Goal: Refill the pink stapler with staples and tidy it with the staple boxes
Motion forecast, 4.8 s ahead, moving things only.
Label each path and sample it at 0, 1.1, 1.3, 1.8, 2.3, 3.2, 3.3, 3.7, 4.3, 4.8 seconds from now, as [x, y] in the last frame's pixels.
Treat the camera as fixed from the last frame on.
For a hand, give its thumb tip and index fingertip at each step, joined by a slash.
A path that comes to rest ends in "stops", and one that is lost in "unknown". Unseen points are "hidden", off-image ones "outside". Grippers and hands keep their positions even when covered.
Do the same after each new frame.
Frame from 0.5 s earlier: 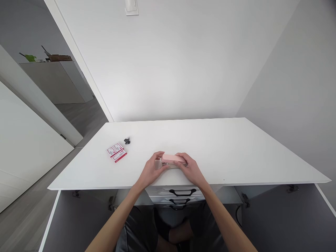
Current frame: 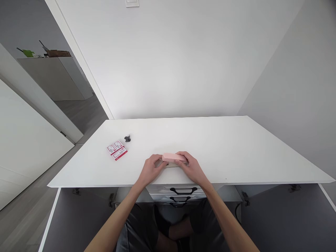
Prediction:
pink stapler: [173, 159] [174, 160] [176, 160] [180, 159] [179, 159] [179, 162] stops
red and white staple box: [120, 153] [120, 153] [120, 153] [120, 153] [120, 153] [120, 153] [121, 154] [128, 158] [139, 163] [157, 178]
left hand: [167, 161]/[168, 160] [172, 163]/[171, 162] [175, 164]/[174, 163] [181, 165]/[179, 163] [180, 166]/[180, 164] [150, 160]/[148, 153] [136, 158]/[133, 151] [129, 165]/[127, 157] [139, 168]/[134, 158] [156, 183]/[150, 164]
right hand: [177, 160]/[176, 156] [176, 161]/[175, 157] [179, 159]/[177, 155] [182, 156]/[180, 154] [180, 158]/[178, 155] [194, 151]/[182, 149] unknown

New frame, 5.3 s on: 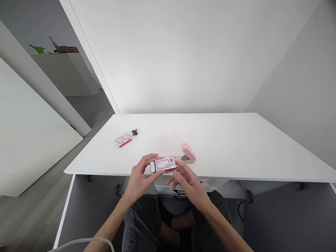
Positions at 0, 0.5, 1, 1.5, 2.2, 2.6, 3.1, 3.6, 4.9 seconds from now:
red and white staple box: [164, 165] [163, 159] [151, 147] [151, 145] [153, 149] [152, 150] [130, 146] stops
strip of staples: hidden hidden hidden [149, 158] [149, 158] [149, 158] [149, 158] [149, 158] [181, 151]
left hand: [163, 170]/[159, 157] [154, 163]/[156, 154] [150, 153]/[150, 147] [149, 151]/[149, 145] [149, 154]/[148, 151] [147, 153]/[150, 153] [127, 146]/[123, 144] [150, 159]/[148, 155] [183, 153]/[181, 150]
right hand: [174, 170]/[169, 162] [170, 157]/[169, 158] [158, 146]/[153, 147] [158, 145]/[155, 146] [157, 145]/[156, 139] [156, 150]/[154, 141] [209, 153]/[205, 147] [215, 151]/[212, 150] [190, 157]/[190, 152]

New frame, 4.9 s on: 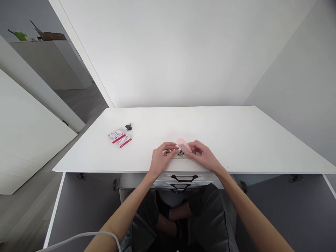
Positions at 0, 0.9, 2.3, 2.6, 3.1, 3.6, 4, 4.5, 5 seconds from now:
left hand: [179, 149]/[176, 146] [182, 150]/[180, 148] [181, 153]/[181, 148] [181, 154]/[182, 147] [182, 153]/[181, 148] [182, 153]/[182, 145] [183, 154]/[184, 146] [181, 152]/[181, 150] [178, 152]/[178, 150]

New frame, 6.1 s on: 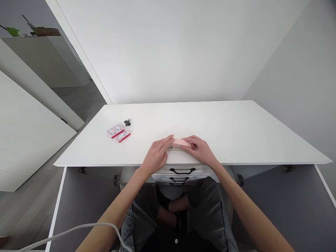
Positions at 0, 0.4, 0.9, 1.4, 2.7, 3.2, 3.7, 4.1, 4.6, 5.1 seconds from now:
pink stapler: [179, 144] [179, 141] [183, 139] [182, 139] [178, 136] stops
red and white staple box: [123, 137] [123, 137] [125, 136] [130, 136] [171, 138] [171, 143] stops
pair of red and white staple boxes: [116, 131] [116, 131] [116, 131] [116, 131] [116, 131] [117, 130] [118, 135] [158, 140] [165, 141] [171, 140]
left hand: [164, 151]/[176, 139] [161, 148]/[164, 133] [129, 142]/[125, 134] [133, 143]/[133, 137] [175, 151]/[171, 132] [126, 132]/[121, 124] [123, 135]/[116, 127] [162, 145]/[159, 129] [171, 149]/[168, 129] [181, 150]/[177, 126]
right hand: [182, 147]/[181, 141] [183, 146]/[184, 141] [182, 148]/[186, 138] [178, 152]/[184, 135] [177, 147]/[179, 140] [183, 140]/[182, 139] [183, 139]/[181, 140] [183, 139]/[181, 139] [183, 139]/[182, 139] [181, 141]/[181, 140]

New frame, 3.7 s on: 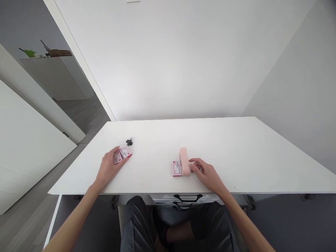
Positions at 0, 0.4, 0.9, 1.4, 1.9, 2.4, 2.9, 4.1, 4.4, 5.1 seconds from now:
pair of red and white staple boxes: [121, 155] [164, 163] [172, 166] [178, 165] stops
black binder clips: [129, 142] [129, 142] [129, 142] [129, 142] [129, 142] [129, 142] [129, 142] [172, 149] [173, 151] [176, 153]
left hand: [128, 157]/[121, 148] [168, 171]/[165, 153] [179, 176]/[175, 152] [189, 177]/[184, 150] [175, 178]/[169, 154] [178, 172]/[176, 157] [149, 149]/[146, 144] [176, 151]/[174, 143] [175, 155]/[176, 144] [165, 161]/[173, 146]

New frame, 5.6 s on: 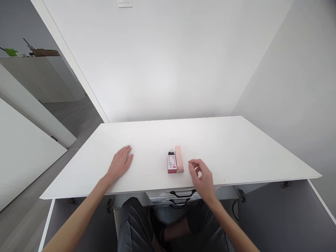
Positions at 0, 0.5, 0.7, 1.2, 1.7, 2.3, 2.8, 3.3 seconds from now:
pink stapler: [179, 159] [179, 159] [179, 159] [189, 157] [222, 146] [231, 144] [235, 143] [236, 144]
red and white staple box: [172, 172] [172, 172] [172, 172] [183, 170] [218, 158] [228, 157] [230, 156] [230, 155]
pair of red and white staple boxes: [172, 162] [172, 162] [172, 162] [183, 162] [218, 152] [228, 151] [230, 149] [231, 148]
black binder clips: [171, 153] [171, 153] [171, 153] [178, 152] [209, 145] [218, 143] [221, 142] [222, 141]
right hand: [189, 164]/[186, 164] [138, 168]/[146, 156] [143, 158]/[154, 149] [157, 157]/[165, 147] [191, 148]/[195, 140] [201, 146]/[203, 139] [205, 143]/[206, 136] [206, 142]/[207, 136]

